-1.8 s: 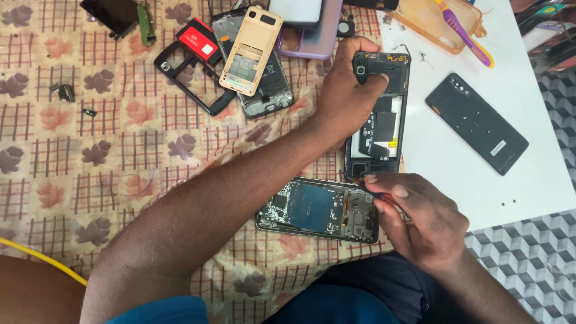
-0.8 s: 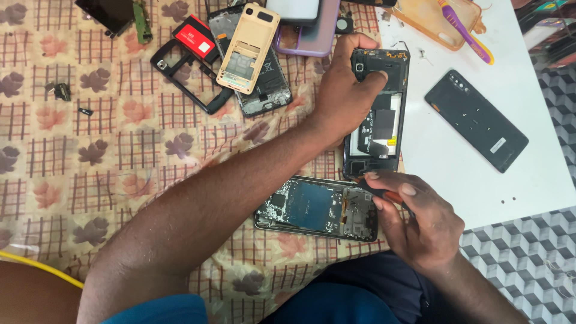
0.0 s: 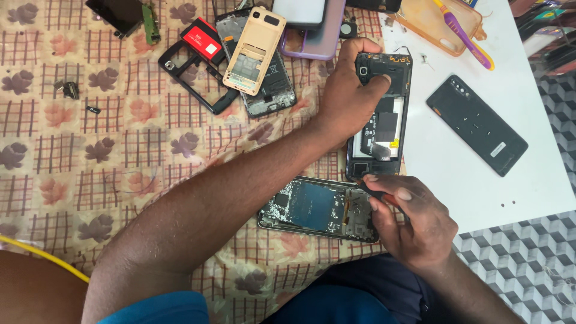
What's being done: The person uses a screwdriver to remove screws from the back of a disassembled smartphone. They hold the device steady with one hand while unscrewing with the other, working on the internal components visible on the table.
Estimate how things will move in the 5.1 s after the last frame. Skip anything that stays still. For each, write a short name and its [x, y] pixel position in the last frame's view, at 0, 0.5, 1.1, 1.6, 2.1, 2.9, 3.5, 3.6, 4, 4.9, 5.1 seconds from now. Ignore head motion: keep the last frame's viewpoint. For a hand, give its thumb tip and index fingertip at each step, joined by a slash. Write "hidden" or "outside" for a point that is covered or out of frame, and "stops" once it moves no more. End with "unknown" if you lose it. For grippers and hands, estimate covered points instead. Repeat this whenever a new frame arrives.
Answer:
orange and black screwdriver: [394, 200] [395, 198] [397, 192] [393, 201] [394, 202] [392, 200] outside outside outside outside outside
right hand: [371, 201]/[399, 182] [374, 201]/[395, 178] [381, 195]/[411, 167] [377, 202]/[404, 181] [372, 203]/[403, 185] [368, 199]/[392, 185] [548, 155]/outside [568, 152]/outside [575, 142]/outside [573, 140]/outside [573, 141]/outside

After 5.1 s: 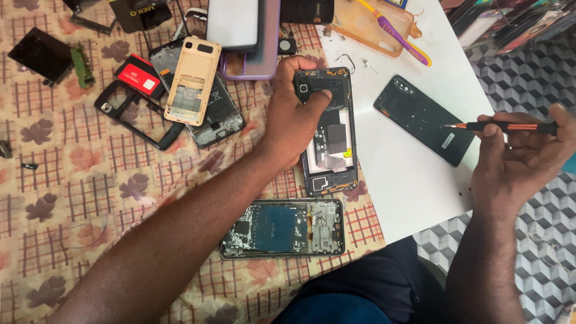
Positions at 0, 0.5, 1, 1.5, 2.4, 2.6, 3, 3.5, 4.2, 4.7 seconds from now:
orange and black screwdriver: [500, 127] [500, 130] [503, 130] [502, 129] [502, 127] [501, 127] [506, 128] [516, 121] [424, 47] [527, 62]
right hand: [494, 128]/[546, 116] [494, 129]/[543, 118] [497, 130]/[548, 120] [497, 130]/[546, 120] [497, 126]/[546, 114] [497, 126]/[546, 115] [499, 129]/[549, 116] [504, 129]/[565, 105] [411, 58]/[471, 14] [519, 70]/outside

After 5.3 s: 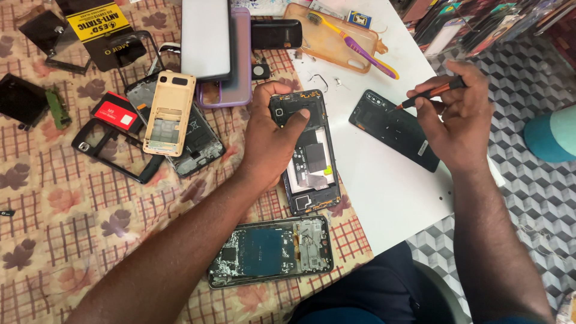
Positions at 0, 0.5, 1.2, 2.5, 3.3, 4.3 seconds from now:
black opened smartphone body: [306, 151] [305, 152] [305, 152] [302, 153] [269, 143] [247, 128]
orange and black screwdriver: [428, 95] [426, 93] [427, 93] [424, 83] [365, 92] [328, 123]
left hand: [306, 115]/[289, 92] [306, 115]/[289, 92] [307, 116]/[289, 92] [304, 116]/[286, 94] [263, 101]/[254, 71] [242, 84]/[227, 58]
right hand: [420, 101]/[449, 69] [419, 99]/[448, 68] [421, 97]/[448, 66] [419, 89]/[463, 52] [356, 94]/[373, 45] [333, 125]/[336, 119]

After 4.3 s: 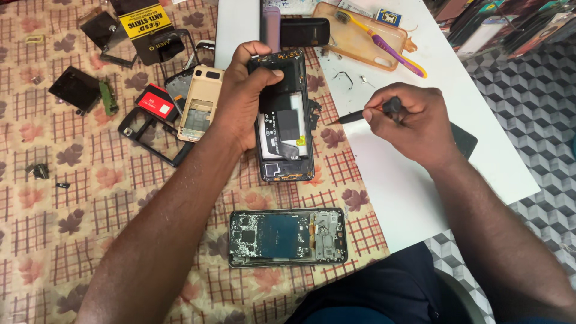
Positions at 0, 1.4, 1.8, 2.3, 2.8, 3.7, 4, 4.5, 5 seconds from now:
black opened smartphone body: [283, 117] [285, 122] [285, 122] [286, 122] [286, 123] [286, 126] [288, 126] [311, 138] [326, 142]
orange and black screwdriver: [362, 114] [358, 115] [358, 118] [359, 118] [370, 112] [329, 136] [326, 136] [392, 86] [393, 88]
left hand: [280, 74]/[268, 49] [288, 83]/[274, 62] [287, 84]/[275, 63] [288, 84]/[276, 63] [289, 85]/[278, 65] [290, 87]/[279, 66] [292, 87]/[280, 66] [323, 105]/[315, 80] [334, 108]/[323, 77]
right hand: [367, 116]/[370, 110] [362, 119]/[365, 114] [362, 119]/[364, 115] [364, 120]/[366, 116] [376, 112]/[380, 111] [325, 138]/[323, 133] [328, 143]/[329, 129] [366, 87]/[363, 89] [368, 89]/[365, 89]

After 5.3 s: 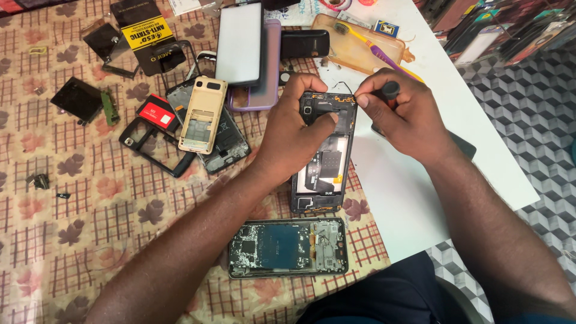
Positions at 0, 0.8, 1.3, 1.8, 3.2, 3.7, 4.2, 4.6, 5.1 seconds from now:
orange and black screwdriver: [390, 99] [388, 105] [386, 110] [381, 115] [392, 106] [391, 105] [399, 105] [405, 103] [375, 102]
right hand: [361, 99]/[361, 99] [359, 97]/[363, 93] [361, 98]/[362, 93] [363, 102]/[361, 95] [363, 98]/[362, 95] [362, 100]/[363, 97] [383, 84]/[377, 90] [396, 89]/[399, 84] [366, 119]/[381, 70]

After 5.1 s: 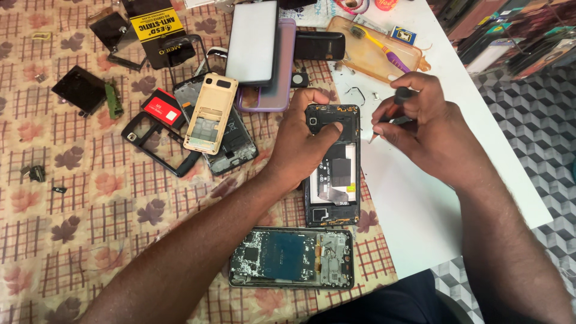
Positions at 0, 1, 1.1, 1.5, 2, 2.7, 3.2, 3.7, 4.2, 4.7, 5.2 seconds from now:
black opened smartphone body: [333, 166] [334, 166] [334, 167] [334, 167] [334, 168] [335, 167] [335, 169] [335, 159] [347, 157] [355, 158] [357, 159]
orange and black screwdriver: [390, 113] [405, 96] [404, 97] [405, 98] [404, 99] [404, 102] [397, 108] [410, 120] [442, 152] [464, 163] [463, 166]
left hand: [338, 127]/[325, 102] [339, 129]/[327, 105] [340, 128]/[328, 105] [340, 129]/[327, 106] [340, 128]/[327, 106] [339, 128]/[326, 104] [341, 129]/[327, 103] [338, 124]/[321, 98] [360, 132]/[342, 103] [369, 141]/[352, 111] [369, 143]/[356, 114]
right hand: [379, 130]/[398, 82] [397, 105]/[451, 66] [395, 108]/[447, 71] [394, 110]/[446, 73] [393, 110]/[445, 75] [399, 110]/[431, 73] [391, 113]/[416, 83] [403, 123]/[438, 110] [419, 150]/[475, 173] [437, 156]/[525, 198] [433, 159]/[508, 206]

